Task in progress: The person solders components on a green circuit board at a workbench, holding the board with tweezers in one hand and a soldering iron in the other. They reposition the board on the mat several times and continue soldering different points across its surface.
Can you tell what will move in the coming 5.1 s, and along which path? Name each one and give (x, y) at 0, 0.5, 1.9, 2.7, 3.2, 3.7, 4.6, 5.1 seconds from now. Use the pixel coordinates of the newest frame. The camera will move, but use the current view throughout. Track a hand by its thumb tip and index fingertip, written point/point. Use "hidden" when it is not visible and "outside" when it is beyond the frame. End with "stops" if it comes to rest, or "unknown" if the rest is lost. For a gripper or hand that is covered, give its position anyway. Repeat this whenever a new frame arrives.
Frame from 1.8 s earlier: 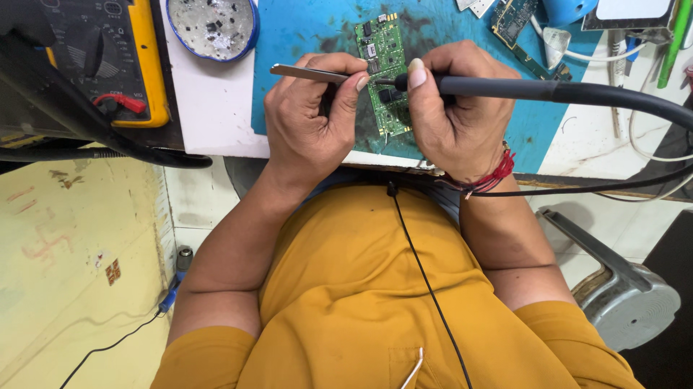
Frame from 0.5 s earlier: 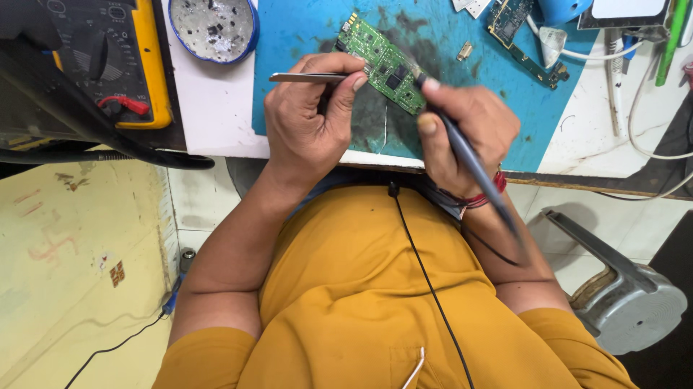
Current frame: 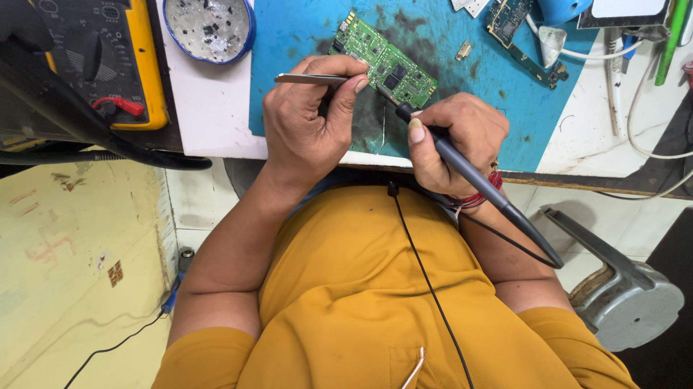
metal tweezers: (322, 79) (323, 79) (310, 71) (334, 54) stops
soldering iron: (460, 164) (460, 163) (464, 119) (477, 137) (463, 149) (467, 143) (470, 137) (474, 133)
left hand: (362, 74)/(358, 66) (363, 74)/(359, 66) (360, 69)/(353, 54) (374, 53)/(368, 45) stops
right hand: (415, 121)/(427, 121) (414, 120)/(425, 122) (431, 91)/(459, 64) (427, 93)/(435, 92) (422, 101)/(432, 98) (424, 97)/(433, 96) (426, 91)/(435, 92) (429, 91)/(437, 91)

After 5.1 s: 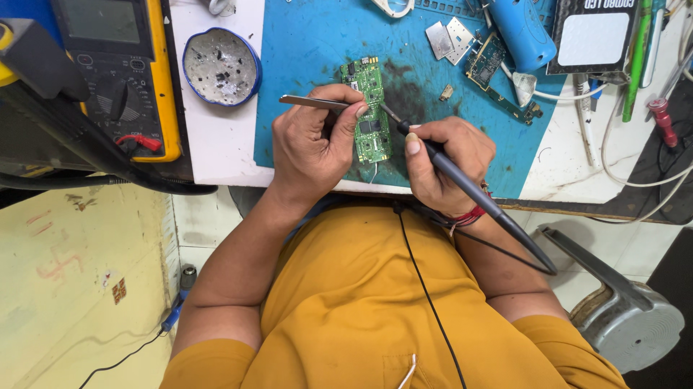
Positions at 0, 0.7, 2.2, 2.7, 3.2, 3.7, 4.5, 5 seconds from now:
soldering iron: (453, 171) (449, 175) (450, 180) (442, 183) (441, 185) (445, 151) (513, 139) (533, 102)
right hand: (412, 132)/(419, 133) (407, 135)/(417, 136) (408, 137)/(415, 134) (404, 139)/(412, 136) (403, 139)/(411, 137) (414, 115)/(428, 108) (489, 102)/(473, 110) (565, 89)/(525, 95)

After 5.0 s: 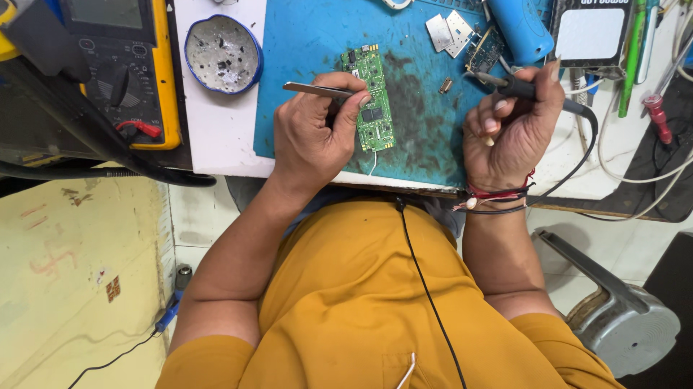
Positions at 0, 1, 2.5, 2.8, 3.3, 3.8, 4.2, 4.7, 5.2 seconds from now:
green circuit board: (369, 98) (369, 98) (356, 103) stops
metal tweezers: (327, 92) (328, 91) (240, 156) (154, 121) (170, 104) (156, 106) (224, 98) (296, 87) (289, 87)
soldering iron: (531, 92) (457, 158) (384, 145) (376, 150) (381, 143) (400, 147) (457, 130) (461, 161) (457, 168)
left hand: (365, 93)/(358, 90) (365, 90)/(359, 83) (285, 134)/(271, 120) (198, 92)/(185, 82) (210, 77)/(203, 73) (202, 78)/(193, 76) (275, 88)/(266, 83) (342, 86)/(331, 79) (337, 86)/(325, 83)
right hand: (562, 78)/(523, 85) (409, 115)/(419, 119) (360, 140)/(361, 108) (349, 140)/(354, 110) (355, 136)/(360, 107) (370, 134)/(386, 100) (431, 112)/(444, 92) (414, 125)/(423, 126) (404, 132)/(412, 133)

